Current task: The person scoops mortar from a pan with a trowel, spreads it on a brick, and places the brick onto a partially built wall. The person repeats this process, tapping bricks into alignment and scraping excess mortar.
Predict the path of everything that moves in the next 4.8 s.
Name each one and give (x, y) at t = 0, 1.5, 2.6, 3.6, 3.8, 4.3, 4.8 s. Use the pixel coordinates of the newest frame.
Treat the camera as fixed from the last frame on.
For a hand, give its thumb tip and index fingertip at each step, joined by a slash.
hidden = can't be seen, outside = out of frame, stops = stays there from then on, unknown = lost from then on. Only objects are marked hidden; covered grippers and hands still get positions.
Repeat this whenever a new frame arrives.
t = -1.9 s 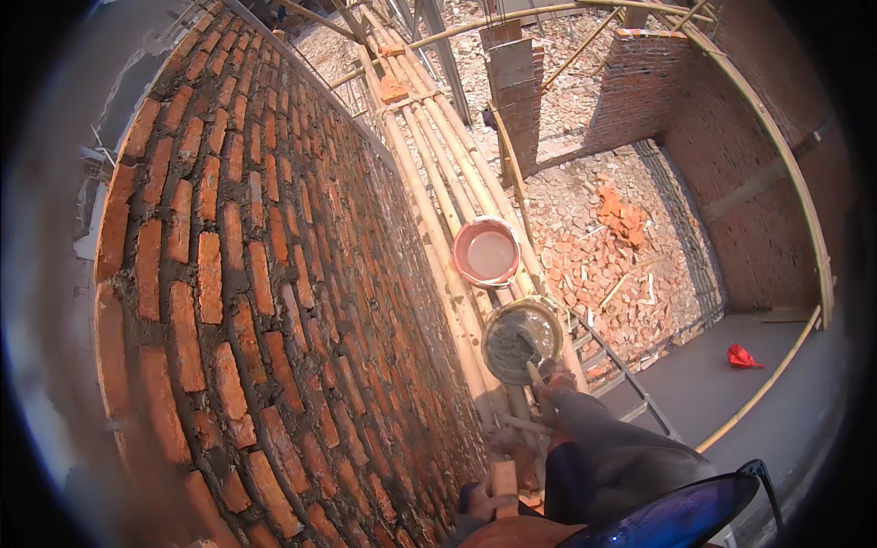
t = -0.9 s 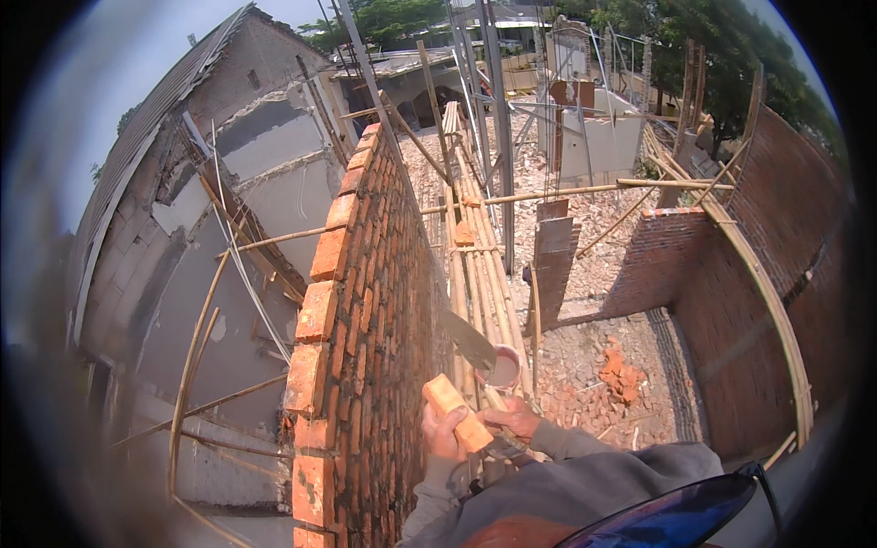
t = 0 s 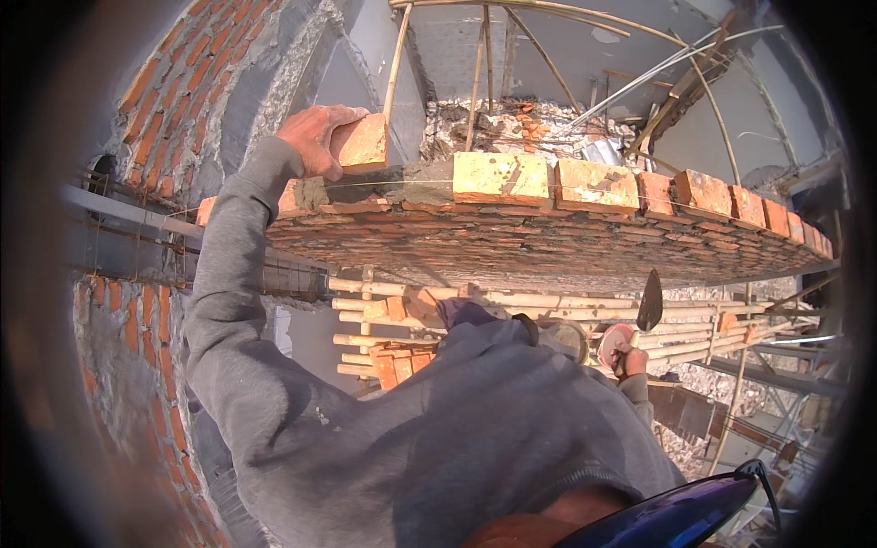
steel trowel with pale handle: (648, 307) (611, 323) (607, 306) (409, 89) (377, 126) (396, 80) (364, 166)
orange clay brick: (358, 142) (402, 183) (414, 176) (402, 174) (402, 177) (400, 185) (400, 203)
left hand: (333, 171)/(363, 111) (382, 204)/(410, 158) (401, 199)/(425, 150) (364, 185)/(359, 189) (364, 188)/(362, 196) (362, 211)/(343, 206) (414, 236)/(385, 206)
right hand: (618, 344)/(619, 340) (581, 364)/(582, 368) (598, 366)/(603, 365) (492, 134)/(484, 138) (449, 136)/(442, 137) (479, 92)/(476, 81) (417, 171)/(408, 164)

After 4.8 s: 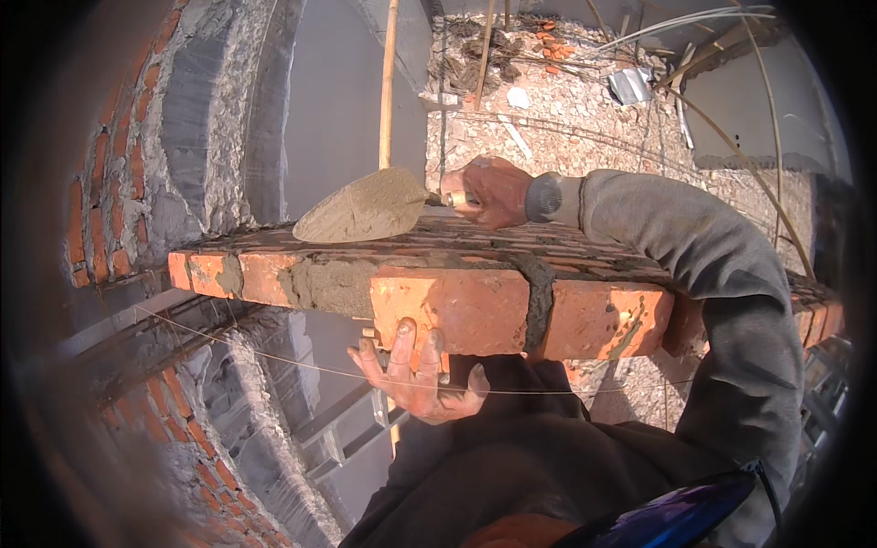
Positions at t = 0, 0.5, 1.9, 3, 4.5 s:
steel trowel with pale handle: (377, 207) (463, 222) (646, 263) (637, 329) (518, 410)
orange clay brick: (448, 311) (448, 305) (448, 260) (464, 273) (434, 248)
left hand: (470, 363)/(429, 329) (459, 355)/(432, 319) (430, 310)/(422, 232) (457, 274)/(422, 221) (417, 283)/(356, 250)
right hand: (460, 205)/(444, 191) (555, 225)/(552, 223) (712, 346)/(718, 312) (643, 413)/(632, 396) (601, 448)/(617, 414)

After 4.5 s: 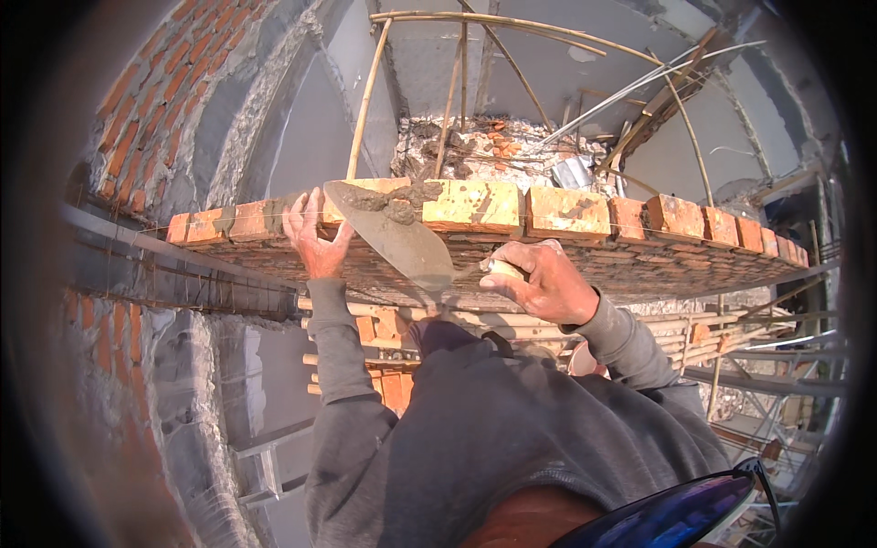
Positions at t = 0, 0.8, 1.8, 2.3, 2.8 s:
steel trowel with pale handle: (404, 241) (521, 230) (449, 278) (517, 324) (540, 359)
left hand: (352, 222)/(318, 190) (388, 242)/(362, 176) (413, 234)/(430, 173) (391, 256)/(359, 203) (332, 324)/(329, 317)
right hand: (486, 287)/(497, 269) (566, 293)/(565, 296) (504, 315)/(497, 309) (543, 355)/(546, 347) (551, 383)/(554, 387)

